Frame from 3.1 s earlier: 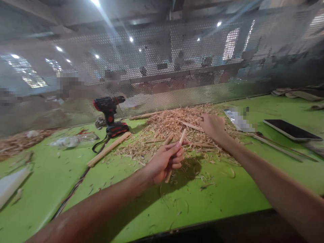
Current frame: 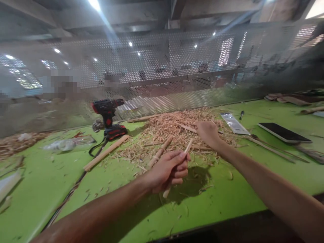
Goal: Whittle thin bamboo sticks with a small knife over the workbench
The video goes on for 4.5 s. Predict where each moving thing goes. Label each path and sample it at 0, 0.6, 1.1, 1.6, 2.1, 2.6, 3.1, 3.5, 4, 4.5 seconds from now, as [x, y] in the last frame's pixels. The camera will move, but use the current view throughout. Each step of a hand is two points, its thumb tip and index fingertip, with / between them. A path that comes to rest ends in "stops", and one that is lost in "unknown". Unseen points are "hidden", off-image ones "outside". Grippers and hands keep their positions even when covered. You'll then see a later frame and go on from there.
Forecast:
thin pointed bamboo stick: [179, 167] [172, 160] [176, 161] [173, 159] [177, 162] [173, 159] [172, 158] [175, 160] [172, 158] [178, 165]
small metal knife: hidden [180, 139] [192, 127] [179, 138] [193, 127] [178, 139] [179, 139] [193, 126] [179, 139] [194, 127]
left hand: [186, 150]/[185, 158] [182, 145]/[176, 152] [186, 148]/[183, 155] [180, 145]/[177, 151] [183, 148]/[182, 154] [178, 144]/[178, 150] [179, 144]/[178, 151] [183, 147]/[182, 154] [180, 146]/[175, 152] [186, 151]/[181, 157]

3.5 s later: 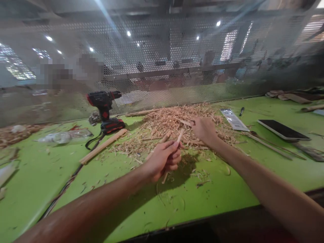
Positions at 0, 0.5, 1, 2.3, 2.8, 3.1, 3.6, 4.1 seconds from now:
small metal knife: [192, 122] [178, 134] [193, 122] hidden [179, 132] [188, 127] [201, 119] [178, 132]
left hand: [182, 142]/[180, 149] [179, 141]/[174, 147] [185, 146]/[180, 152] [182, 146]/[176, 150] [178, 143]/[176, 147] [176, 143]/[176, 147] [181, 149]/[182, 154] [178, 143]/[178, 145]
right hand: [193, 122]/[192, 125] [182, 132]/[180, 134] [195, 124]/[194, 126] unknown

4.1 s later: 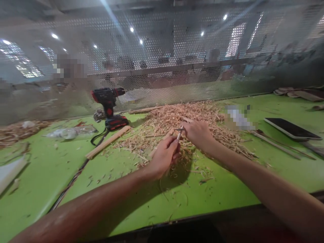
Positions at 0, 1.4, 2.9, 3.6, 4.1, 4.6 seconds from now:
thin pointed bamboo stick: [175, 148] [173, 149] [179, 156] [173, 151] stops
small metal knife: [182, 129] [183, 128] [193, 122] [184, 128] [191, 119] [185, 126]
left hand: [181, 139]/[182, 142] [183, 140]/[178, 140] [188, 143]/[188, 145] [183, 138]/[182, 138] stops
right hand: [187, 127]/[186, 130] [192, 124]/[189, 126] [199, 124]/[197, 125] [188, 126]/[186, 128] [194, 119]/[193, 124] [188, 126]/[187, 126]

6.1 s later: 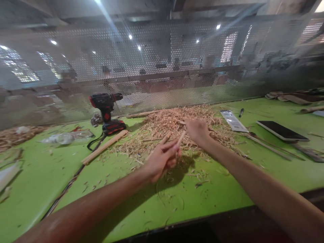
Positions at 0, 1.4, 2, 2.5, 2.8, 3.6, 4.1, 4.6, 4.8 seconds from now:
small metal knife: [185, 124] [194, 124] [180, 133] [197, 123] [185, 128] [181, 134] [180, 129] [178, 133] [178, 132]
left hand: [184, 147]/[185, 142] [181, 142]/[183, 137] [176, 142]/[179, 135] [182, 146]/[187, 141] [176, 141]/[179, 135] [179, 140]/[179, 139] [176, 140]/[179, 136] stops
right hand: [192, 124]/[190, 126] [198, 124]/[195, 126] [184, 131]/[181, 135] [198, 125]/[196, 126] [188, 128]/[186, 132] [185, 129]/[183, 131] [188, 125]/[186, 126] [181, 131]/[180, 133] [182, 130]/[180, 132]

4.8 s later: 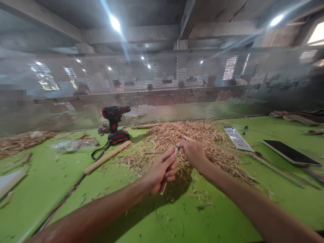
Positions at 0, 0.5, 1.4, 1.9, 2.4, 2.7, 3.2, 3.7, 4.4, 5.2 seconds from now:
thin pointed bamboo stick: [170, 170] [171, 168] [171, 169] [170, 169] [177, 176] [170, 170] [171, 172] [171, 171] [169, 168] [168, 170]
small metal knife: [180, 146] [184, 140] [199, 139] [179, 149] [199, 138] [180, 148] stops
left hand: [179, 154]/[179, 152] [179, 155]/[180, 153] [180, 156]/[181, 156] [178, 155]/[178, 152] [186, 164]/[189, 158] [179, 156]/[180, 154] [183, 159]/[182, 160] [176, 157]/[181, 150] stops
right hand: [184, 145]/[182, 147] [189, 141]/[187, 145] [198, 139]/[197, 142] [184, 147]/[182, 149] [198, 140]/[196, 141] [184, 147]/[183, 150] [190, 143]/[188, 144] [184, 147]/[182, 149] [185, 145]/[183, 145] [183, 146]/[182, 149]

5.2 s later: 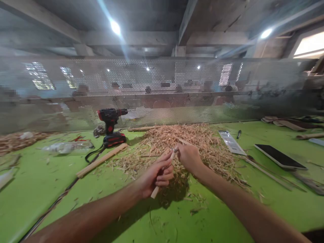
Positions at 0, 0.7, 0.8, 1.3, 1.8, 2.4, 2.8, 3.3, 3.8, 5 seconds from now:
small metal knife: [177, 150] [178, 150] [179, 149] [177, 148] [186, 143] [178, 151] [178, 152] [181, 144] [178, 153] [175, 152]
left hand: [172, 160]/[176, 153] [176, 161]/[177, 157] [176, 161]/[178, 157] [175, 159]/[175, 156] [172, 160]/[177, 154] [173, 160]/[174, 158] [173, 161]/[173, 161] [174, 160]/[175, 157] [175, 161]/[172, 163] [174, 159]/[174, 158]
right hand: [179, 150]/[178, 152] [183, 147]/[181, 148] [184, 147]/[181, 148] [183, 146]/[181, 147] [189, 142]/[188, 146] [182, 153]/[177, 152] [182, 149]/[180, 150] [186, 143]/[186, 147] [180, 150]/[179, 151] [179, 151]/[178, 154]

